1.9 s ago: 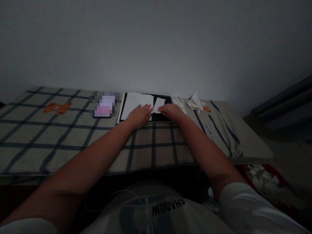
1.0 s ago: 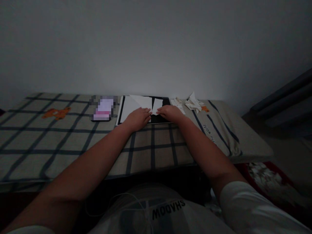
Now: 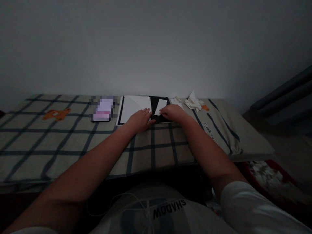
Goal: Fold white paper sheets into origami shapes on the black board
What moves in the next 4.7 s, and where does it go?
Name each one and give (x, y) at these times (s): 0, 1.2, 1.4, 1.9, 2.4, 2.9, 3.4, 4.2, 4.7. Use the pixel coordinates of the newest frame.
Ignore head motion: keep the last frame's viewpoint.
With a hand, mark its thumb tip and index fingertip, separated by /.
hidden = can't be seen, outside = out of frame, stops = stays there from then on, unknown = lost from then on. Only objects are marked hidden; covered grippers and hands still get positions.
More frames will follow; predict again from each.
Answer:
small white paper piece: (161, 107) (155, 104) (154, 103) (156, 105) (151, 109) (148, 110) (150, 107) stops
left hand: (155, 121)/(152, 113) (148, 109)/(149, 99) (144, 107)/(148, 99) (149, 110)/(150, 106) (148, 107)/(146, 107) (148, 106)/(146, 103) (147, 106)/(146, 108) (147, 106)/(145, 107) (148, 107)/(144, 110)
right hand: (163, 114)/(159, 114) (162, 99)/(162, 98) (161, 100)/(161, 99) (162, 101)/(161, 100) (154, 104)/(153, 104) (152, 108)/(152, 108) (153, 105)/(155, 106) stops

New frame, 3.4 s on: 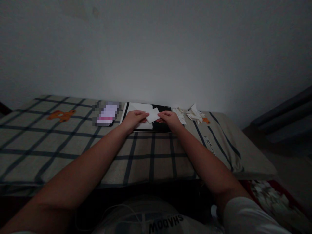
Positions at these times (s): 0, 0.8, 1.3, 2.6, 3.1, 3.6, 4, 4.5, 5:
right hand: (156, 114)/(158, 115) (157, 116)/(157, 115) (158, 115)/(158, 114) (158, 112)/(160, 113) (159, 112)/(160, 113) (156, 114)/(157, 114) (154, 116)/(153, 121) stops

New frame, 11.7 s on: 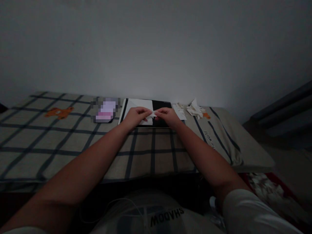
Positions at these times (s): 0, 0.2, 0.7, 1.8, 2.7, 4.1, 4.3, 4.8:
large white paper sheet: (141, 104) (141, 104) (141, 104) (141, 104) (141, 104) (141, 104) (145, 106) (146, 108)
left hand: (153, 112)/(151, 114) (153, 113)/(151, 114) (154, 114)/(151, 115) (152, 111)/(149, 114) (152, 112)/(149, 114) (145, 115)/(145, 114) (145, 117)/(145, 115) (147, 118)/(146, 114)
right hand: (154, 113)/(154, 114) (153, 114)/(153, 114) (154, 113)/(153, 115) (153, 113)/(152, 114) (153, 111)/(156, 113) (177, 109)/(177, 110) (175, 109)/(176, 110) (153, 122)/(151, 116)

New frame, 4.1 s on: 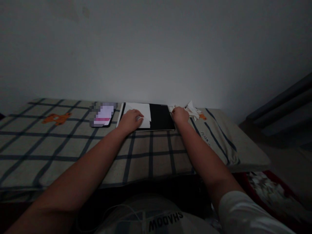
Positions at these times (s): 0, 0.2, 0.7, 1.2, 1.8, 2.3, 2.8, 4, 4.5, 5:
large white paper sheet: (141, 109) (141, 110) (143, 112) (143, 112) (143, 111) (142, 106) (149, 107) (146, 108) (145, 109) (148, 106)
left hand: (142, 119)/(143, 118) (143, 120)/(143, 118) (144, 121)/(144, 117) (144, 122)/(143, 115) (144, 117)/(144, 114) (139, 106)/(141, 107) (149, 115)/(146, 109) (136, 110)/(135, 106) (137, 111)/(137, 106) (140, 114)/(142, 109)
right hand: (174, 112)/(174, 113) (172, 112)/(173, 112) (151, 125)/(149, 120) (151, 124)/(152, 123) (157, 115)/(155, 116) (154, 110)/(153, 111) (156, 110)/(157, 112) (160, 113)/(160, 106) (160, 115)/(159, 110) (162, 109)/(163, 110)

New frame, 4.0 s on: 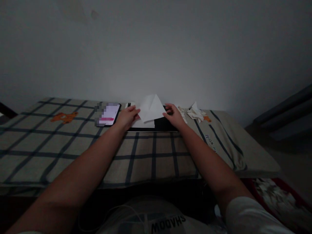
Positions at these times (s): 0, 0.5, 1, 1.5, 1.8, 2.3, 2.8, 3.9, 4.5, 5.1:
large white paper sheet: (151, 109) (150, 110) (153, 106) (153, 104) (153, 106) (155, 115) (154, 123) (157, 120) stops
left hand: (140, 110)/(139, 107) (140, 111)/(141, 107) (144, 114)/(146, 110) (143, 110)/(142, 110) (144, 111)/(140, 101) (142, 105)/(150, 111) (154, 122)/(154, 120) (154, 119)/(153, 120) stops
right hand: (164, 114)/(164, 107) (164, 116)/(163, 111) (166, 110)/(167, 111) (165, 110)/(167, 112) (165, 110)/(168, 106) (166, 109)/(166, 111) (161, 112)/(163, 114) (158, 113)/(158, 113) (156, 114)/(157, 114) (159, 111)/(160, 113)

